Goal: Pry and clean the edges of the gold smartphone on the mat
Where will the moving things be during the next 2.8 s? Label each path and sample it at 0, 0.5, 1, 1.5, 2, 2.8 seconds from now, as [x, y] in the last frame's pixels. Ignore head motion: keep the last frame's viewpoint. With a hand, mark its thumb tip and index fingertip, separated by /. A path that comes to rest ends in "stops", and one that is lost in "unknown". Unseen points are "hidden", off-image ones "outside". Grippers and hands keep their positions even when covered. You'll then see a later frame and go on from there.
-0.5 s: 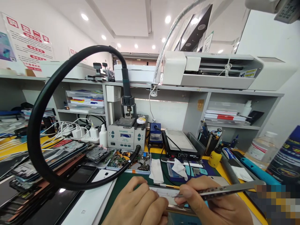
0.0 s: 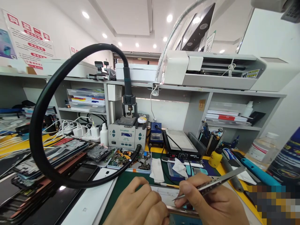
gold smartphone: [173, 217] [173, 218] [174, 219] [175, 220] [180, 216] [154, 182]
metal tweezers: hidden [204, 176] [200, 175] [199, 175] [203, 164] [207, 158]
left hand: [160, 205]/[163, 216] [160, 205]/[163, 218] [159, 205]/[162, 219] [157, 208]/[162, 222] [158, 204]/[164, 209] [153, 178]/[150, 177]

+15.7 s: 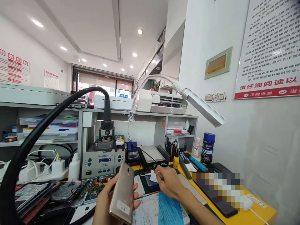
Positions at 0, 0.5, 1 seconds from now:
gold smartphone: [123, 193] [116, 189] [116, 188]
metal tweezers: [153, 174] [139, 186] [133, 191]
left hand: [125, 175]/[132, 177] [115, 173]/[126, 174] [112, 173]/[124, 172]
right hand: [159, 175]/[156, 176] [142, 186]/[146, 181] [161, 165]/[162, 161]

